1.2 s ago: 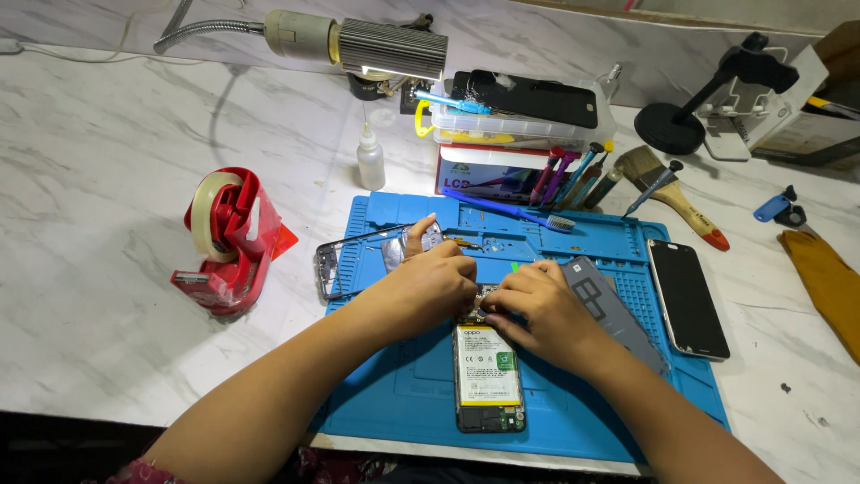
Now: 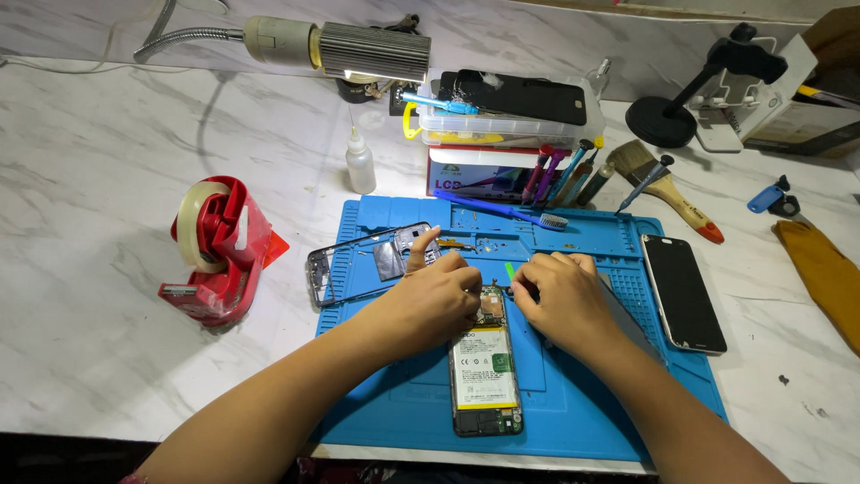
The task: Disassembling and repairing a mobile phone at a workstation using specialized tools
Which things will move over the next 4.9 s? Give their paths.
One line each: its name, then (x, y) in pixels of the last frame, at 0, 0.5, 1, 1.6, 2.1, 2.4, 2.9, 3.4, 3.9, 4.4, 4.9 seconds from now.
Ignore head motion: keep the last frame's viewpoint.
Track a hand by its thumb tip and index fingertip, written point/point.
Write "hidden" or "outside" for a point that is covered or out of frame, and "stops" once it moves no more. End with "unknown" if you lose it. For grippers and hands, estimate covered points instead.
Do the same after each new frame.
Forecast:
left hand: (479, 307)/(472, 312) (473, 302)/(469, 310) (471, 301)/(471, 312) (473, 301)/(474, 309) (488, 290)/(478, 287) (453, 276)/(446, 268) (447, 265)/(447, 268) (455, 275)/(454, 282) (459, 280)/(457, 285) (475, 293)/(468, 282) (482, 297)/(483, 273)
right hand: (517, 283)/(521, 292) (519, 282)/(528, 291) (519, 283)/(524, 291) (517, 287)/(522, 290) (490, 297)/(497, 298) (494, 303)/(498, 300) (502, 314)/(501, 314) (507, 322)/(503, 323) (496, 321)/(502, 328) (496, 315)/(500, 314) (509, 312)/(496, 313)

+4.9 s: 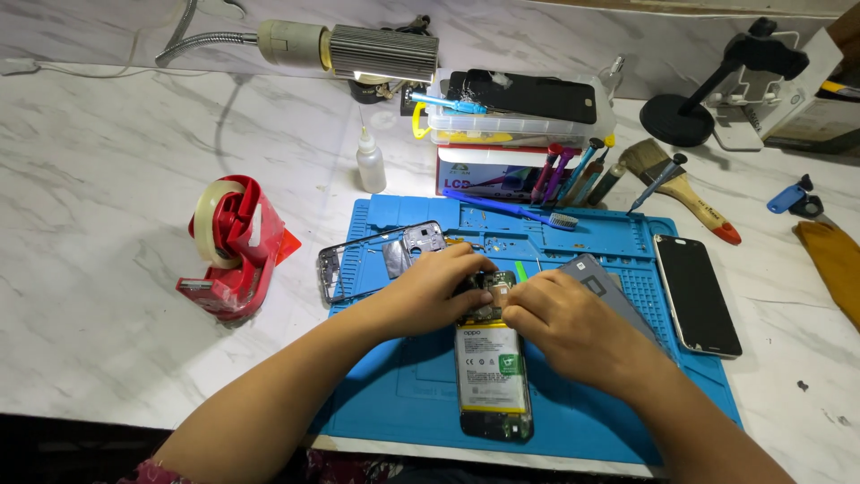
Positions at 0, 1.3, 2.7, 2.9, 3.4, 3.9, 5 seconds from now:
opened phone with exposed battery: (492, 360) (477, 312) (472, 319) (474, 302) (466, 279) stops
green plastic pry tool: (521, 273) (521, 273) (521, 273) (521, 273) (521, 273) (518, 295) (521, 284)
left hand: (491, 296)/(492, 273) (456, 285)/(511, 241) (434, 300)/(514, 259) (449, 311)/(512, 250) (438, 265)/(491, 223) (399, 249)/(490, 227) (403, 250)/(484, 226)
right hand: (517, 312)/(505, 313) (498, 303)/(525, 322) (509, 317)/(529, 329) (577, 267)/(577, 288) (548, 280)/(539, 274) (515, 303)/(510, 278) (513, 293)/(509, 289)

